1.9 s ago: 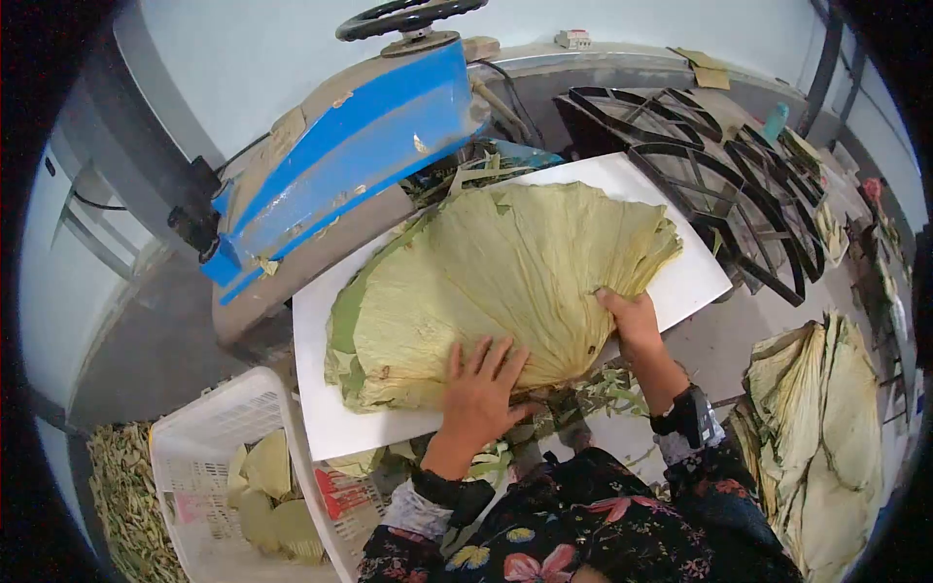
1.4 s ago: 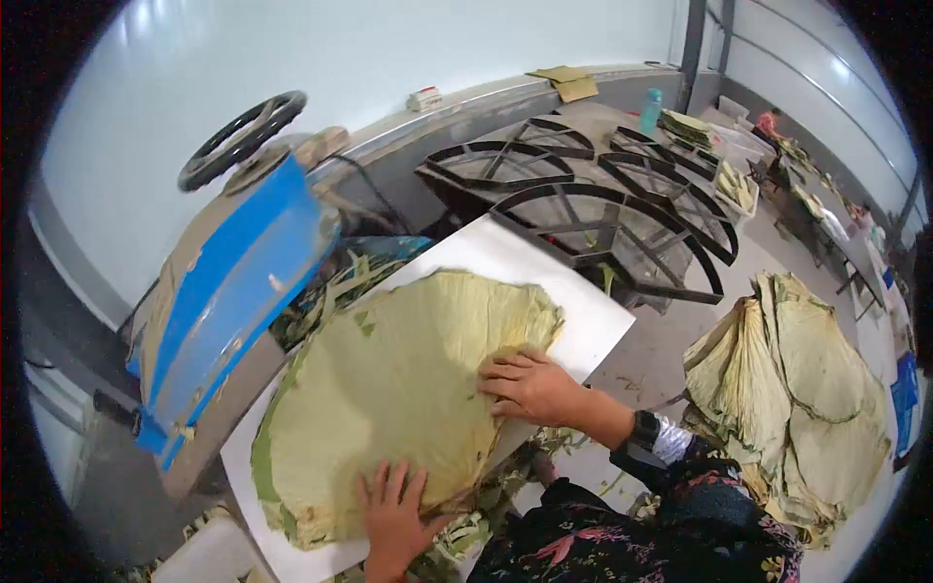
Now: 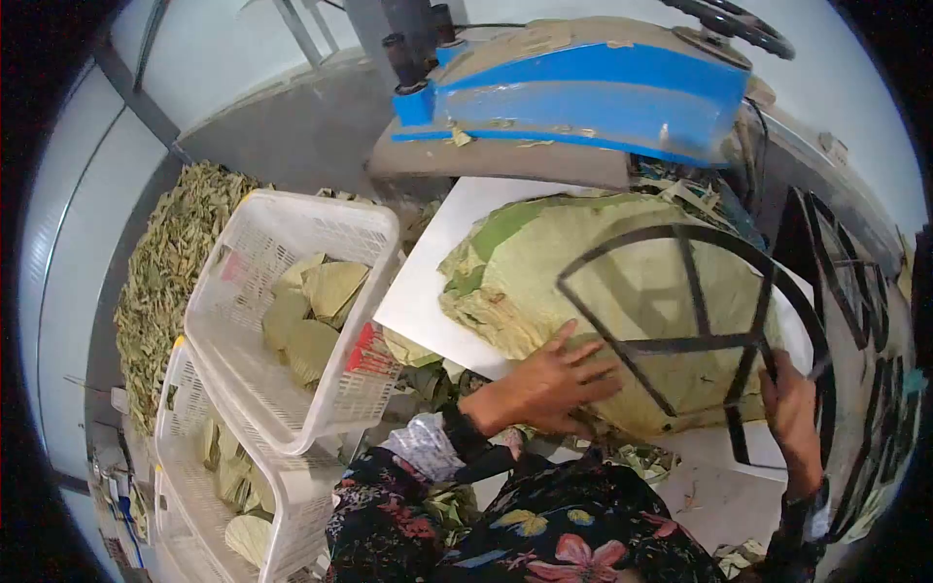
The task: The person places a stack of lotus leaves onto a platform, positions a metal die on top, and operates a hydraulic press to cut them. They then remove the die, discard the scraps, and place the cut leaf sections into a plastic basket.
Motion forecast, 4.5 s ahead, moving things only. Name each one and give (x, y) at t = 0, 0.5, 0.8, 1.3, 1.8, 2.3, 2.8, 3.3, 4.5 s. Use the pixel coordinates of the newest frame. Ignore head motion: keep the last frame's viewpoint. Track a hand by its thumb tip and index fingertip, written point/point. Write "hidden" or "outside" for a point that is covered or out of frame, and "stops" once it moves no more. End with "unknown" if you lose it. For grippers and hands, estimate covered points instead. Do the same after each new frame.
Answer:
stack of lotus leaves: (620, 306) (616, 308) (625, 315) (630, 325) (628, 308) (628, 308) (624, 309) (622, 306) (619, 302)
black fan-shaped metal die: (697, 335) (645, 306) (656, 291) (669, 295) (660, 295) (642, 286) stops
left hand: (574, 430)/(616, 384) (576, 431)/(616, 383) (582, 428)/(614, 382) (573, 429)/(602, 376) (549, 425)/(573, 386) (555, 419)/(570, 382) (566, 444)/(576, 416) (587, 441)/(593, 409) (599, 425)/(597, 402)
right hand: (769, 373)/(774, 350) (704, 318)/(704, 302) (696, 312)/(694, 303) (688, 311)/(688, 301) (682, 317)/(684, 306) (626, 407)/(640, 370) (614, 408)/(624, 394) (624, 438)/(633, 393) (662, 369)/(654, 361)

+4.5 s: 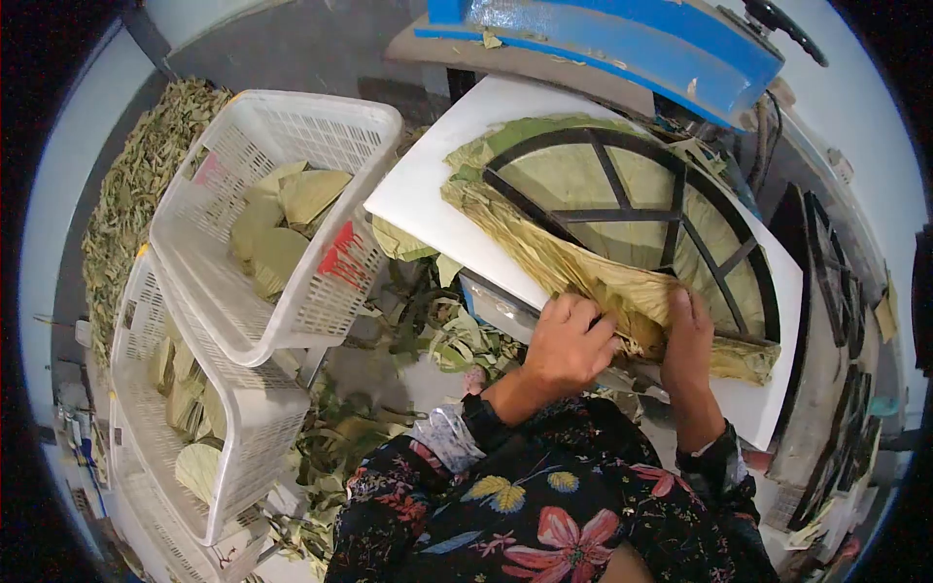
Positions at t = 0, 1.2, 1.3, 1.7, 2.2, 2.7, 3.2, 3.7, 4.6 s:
left hand: (610, 342)/(612, 314) (569, 313)/(582, 281) (579, 322)/(597, 292) (574, 317)/(589, 289) (615, 335)/(631, 285) (610, 335)/(617, 297) (596, 343)/(603, 311) (571, 362)/(590, 329) (596, 365)/(607, 328)
right hand: (678, 291)/(667, 287) (634, 314)/(638, 276) (638, 317)/(641, 274) (641, 338)/(641, 280) (643, 350)/(653, 285) (662, 310)/(672, 288) (616, 374)/(643, 303) (643, 351)/(650, 316) (649, 333)/(658, 312)

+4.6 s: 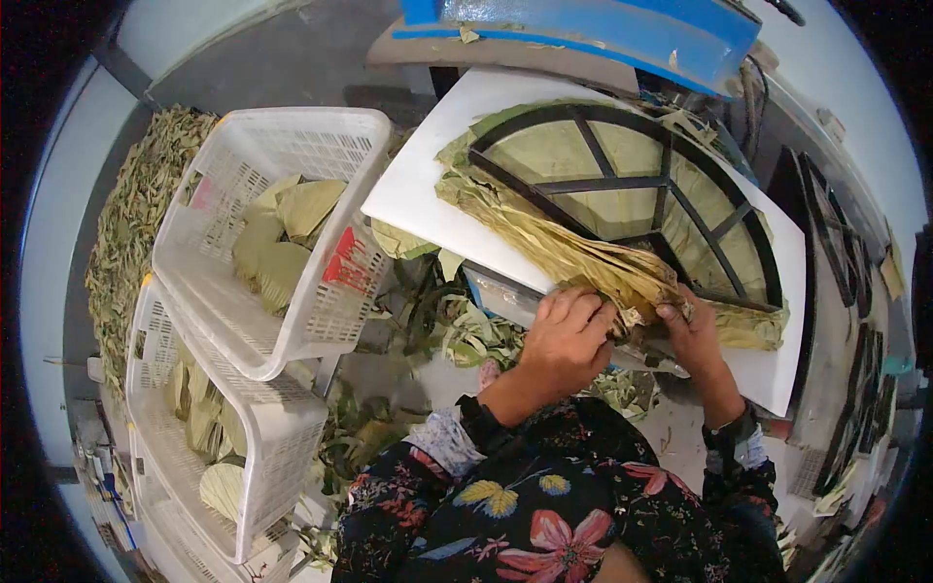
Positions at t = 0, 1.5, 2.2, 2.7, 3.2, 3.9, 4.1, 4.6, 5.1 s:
stack of lotus leaves: (620, 219) (624, 220) (625, 218) (625, 216) (621, 212) (627, 211) (660, 210) (696, 231) (713, 240)
left hand: (605, 343)/(612, 305) (631, 301)/(614, 296) (628, 324)/(625, 298) (590, 342)/(608, 305) (589, 350)/(613, 307) (586, 353)/(610, 313) (597, 317)/(623, 301) (712, 308)/(730, 273) (721, 303)/(740, 282)
right hand: (655, 307)/(662, 285) (672, 299)/(658, 292) (640, 355)/(646, 282) (643, 335)/(649, 282) (656, 309)/(657, 285) (642, 331)/(644, 287) (638, 344)/(643, 295) (702, 379)/(723, 355) (718, 351)/(739, 332)

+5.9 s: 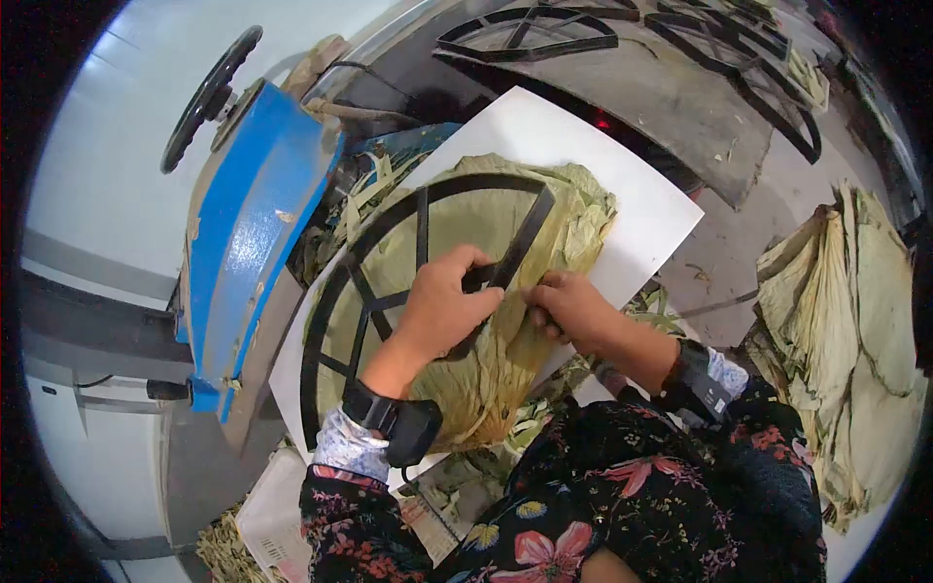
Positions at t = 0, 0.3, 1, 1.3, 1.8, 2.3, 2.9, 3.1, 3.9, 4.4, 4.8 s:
stack of lotus leaves: (445, 299) (457, 296) (473, 303) (469, 313) (471, 326) (473, 320) (467, 319) stops
left hand: (496, 290)/(484, 266) (524, 316)/(509, 277) (523, 336)/(518, 273) (517, 396)/(498, 345) (505, 379)/(496, 329) (489, 344)/(490, 316) (493, 345)/(489, 316) (489, 341)/(485, 311) (524, 350)/(499, 324) (509, 332)/(494, 316) (512, 333)/(494, 314)
right hand: (524, 289)/(526, 303) (537, 299)/(534, 309) (575, 358)/(557, 332) (574, 364)/(559, 338) (532, 433)/(520, 390) (544, 419)/(536, 376) (531, 409)/(520, 374) (524, 390)/(510, 366) (528, 432)/(524, 371) (535, 400)/(534, 347) (551, 392)/(556, 338)

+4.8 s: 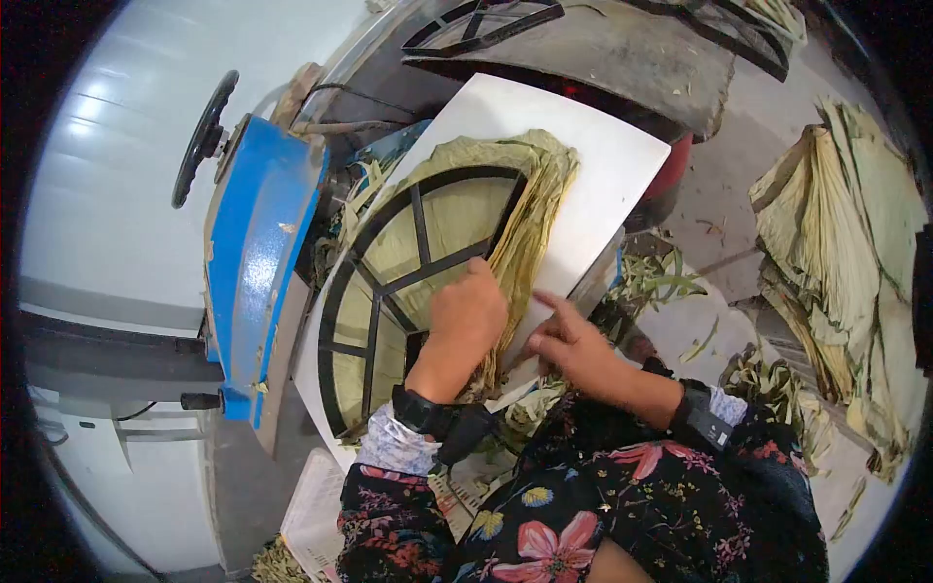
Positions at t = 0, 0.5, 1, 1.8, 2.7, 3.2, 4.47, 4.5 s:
stack of lotus leaves: (440, 277) (435, 277) (440, 285) (488, 272) (487, 270) (558, 173) stops
black fan-shaped metal die: (402, 287) (406, 288) (372, 289) (285, 311) stops
blue hydraulic press swing arm: (258, 259) (258, 259) (258, 259) (258, 259) (273, 313) (293, 330) (301, 310) (302, 309)
left hand: (492, 293)/(473, 278) (501, 302)/(480, 283) (493, 302)/(472, 282) (203, 418)/(203, 418) (208, 438)/(205, 433) (193, 469)/(188, 460) (222, 442)/(230, 434) (222, 442)/(230, 433)
right hand: (532, 342)/(534, 291) (518, 341)/(508, 294) (546, 376)/(527, 355) (483, 407)/(452, 399) (487, 406)/(453, 401) (360, 443)/(310, 390) (265, 399)/(277, 418) (264, 398)/(276, 418)

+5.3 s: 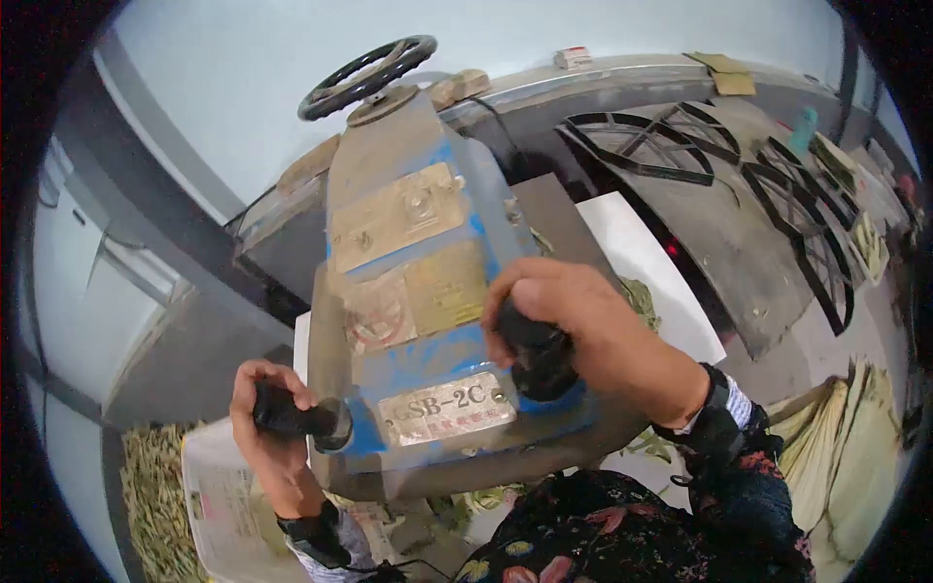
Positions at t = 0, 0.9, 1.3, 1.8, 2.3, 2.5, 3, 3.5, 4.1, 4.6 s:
black fan-shaped metal die: (427, 351) (427, 351) (427, 351) (427, 351) (427, 351) (427, 351) (427, 351) (427, 351) (440, 352) (442, 384)
blue hydraulic press swing arm: (423, 284) (473, 267) (469, 270) (346, 322) (316, 278) (306, 256) stops
lotus leaf trimmings: hidden hidden hidden hidden hidden hidden (438, 428) (388, 576) hidden hidden
left hand: (239, 385)/(270, 371) (403, 380)/(410, 372) (385, 373)/(385, 367) (242, 430)/(207, 406) (265, 395)/(239, 369) (357, 445)/(321, 398) (429, 478)/(412, 439) outside (412, 389)/(426, 365) (411, 434)/(428, 408)
right hand: (522, 291)/(496, 325) (651, 212)/(642, 242) (661, 201)/(641, 232) (430, 465)/(404, 399) (607, 273)/(631, 258) (587, 283)/(619, 260) (540, 282)/(538, 270) (496, 464)/(463, 454) (489, 352)/(488, 344) (511, 391)/(506, 375)

